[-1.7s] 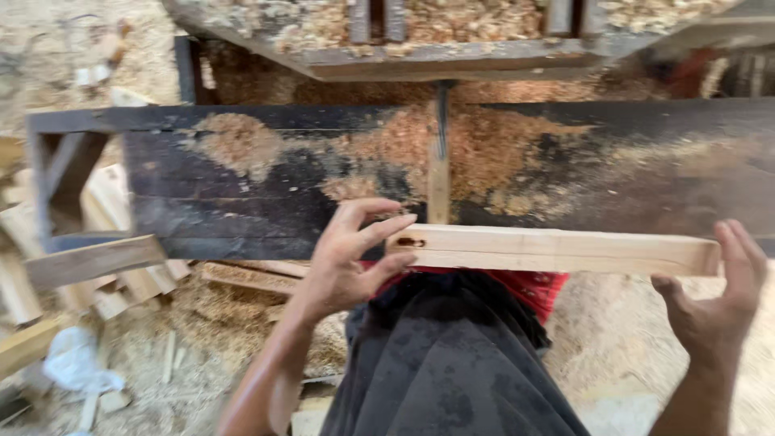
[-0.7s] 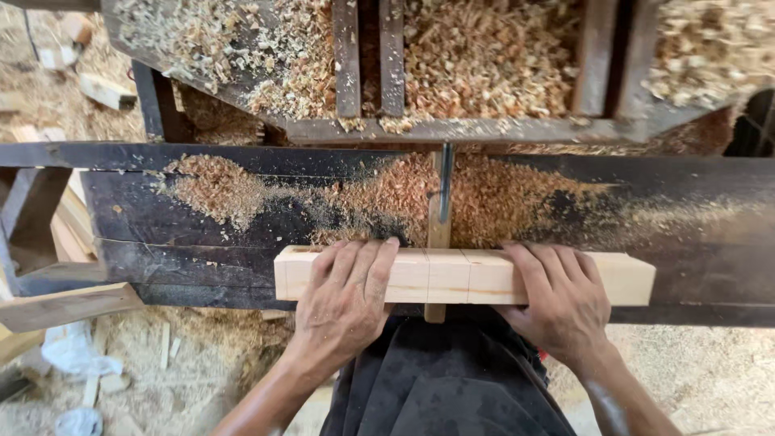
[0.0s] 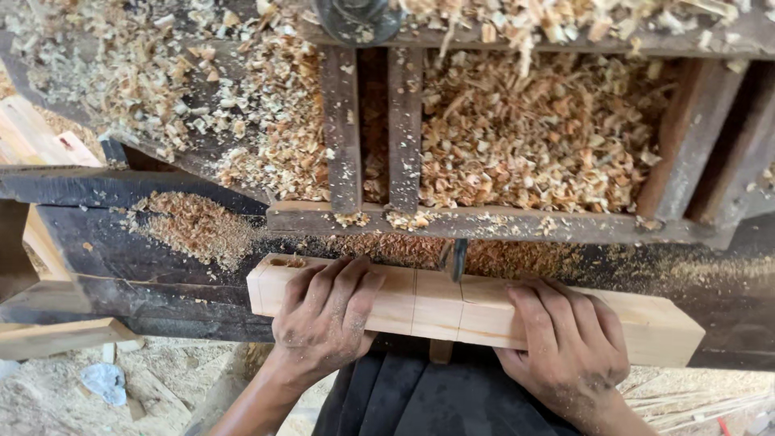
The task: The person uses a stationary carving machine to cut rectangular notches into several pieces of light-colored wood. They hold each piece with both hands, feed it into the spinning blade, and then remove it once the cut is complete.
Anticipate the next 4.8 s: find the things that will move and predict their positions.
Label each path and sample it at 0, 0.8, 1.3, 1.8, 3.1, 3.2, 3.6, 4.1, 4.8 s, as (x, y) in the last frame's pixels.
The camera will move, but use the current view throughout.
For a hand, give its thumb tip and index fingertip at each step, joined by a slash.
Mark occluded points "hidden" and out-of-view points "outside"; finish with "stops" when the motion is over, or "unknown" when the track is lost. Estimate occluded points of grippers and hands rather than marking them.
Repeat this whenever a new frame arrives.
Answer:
light-colored wooden block with notches: (472, 308) (471, 302) (462, 302) (480, 285) (481, 310) (482, 309) (491, 295) (490, 319) (495, 316)
left hand: (357, 306)/(371, 264) (355, 298)/(370, 258) (355, 279)/(375, 248) (361, 285)/(375, 241) (367, 296)/(387, 259) (365, 293)/(387, 256) (367, 293)/(386, 249) (378, 323)/(387, 283) (376, 305)/(393, 266)
right hand: (509, 319)/(521, 281) (498, 311)/(525, 277) (497, 319)/(522, 279) (514, 296)/(531, 256) (515, 325)/(535, 283) (513, 325)/(536, 285) (511, 308)/(540, 266) (528, 326)/(540, 286) (526, 325)/(546, 285)

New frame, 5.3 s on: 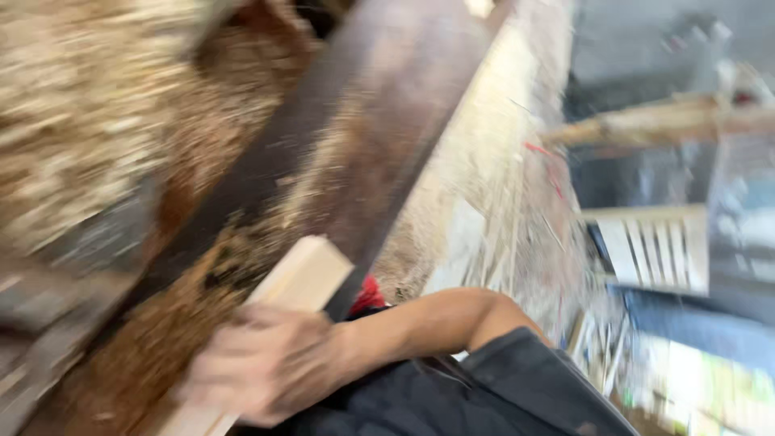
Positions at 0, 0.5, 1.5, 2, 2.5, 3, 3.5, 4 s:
light-colored wooden block with notches: (248, 351) (188, 372) (193, 391) (189, 391) (175, 396) (166, 396) (168, 355) (176, 398)
right hand: (218, 401)/(180, 386) (225, 386)/(151, 374) (242, 335)/(194, 322) (236, 339)/(194, 318) (224, 338)/(184, 316) (220, 333)/(180, 309) (223, 304)/(161, 292) (219, 341)/(174, 314)

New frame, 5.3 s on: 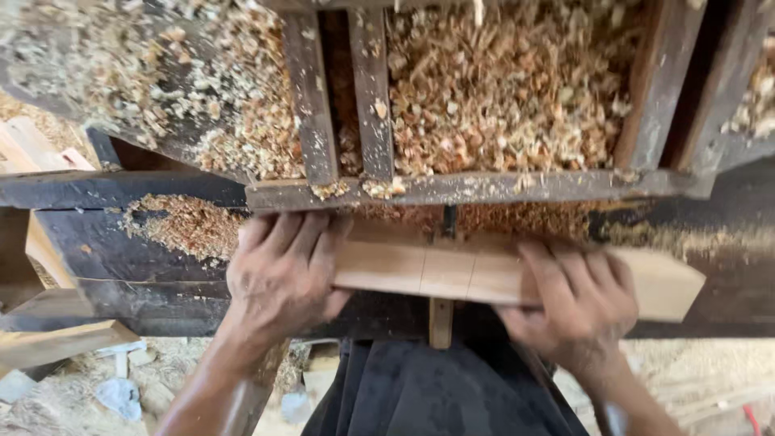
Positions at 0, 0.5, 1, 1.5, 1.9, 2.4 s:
light-colored wooden block with notches: (470, 269) (460, 266) (492, 275) (505, 263) (471, 260) (446, 336)
left hand: (336, 263)/(331, 219) (323, 261)/(326, 204) (357, 271)/(364, 221) (362, 273)/(351, 233) (338, 277)/(329, 232) (382, 360)/(338, 324)
right hand: (496, 289)/(523, 249) (490, 277)/(518, 233) (520, 290)/(550, 248) (522, 272)/(540, 230) (506, 272)/(519, 233) (457, 398)/(482, 382)

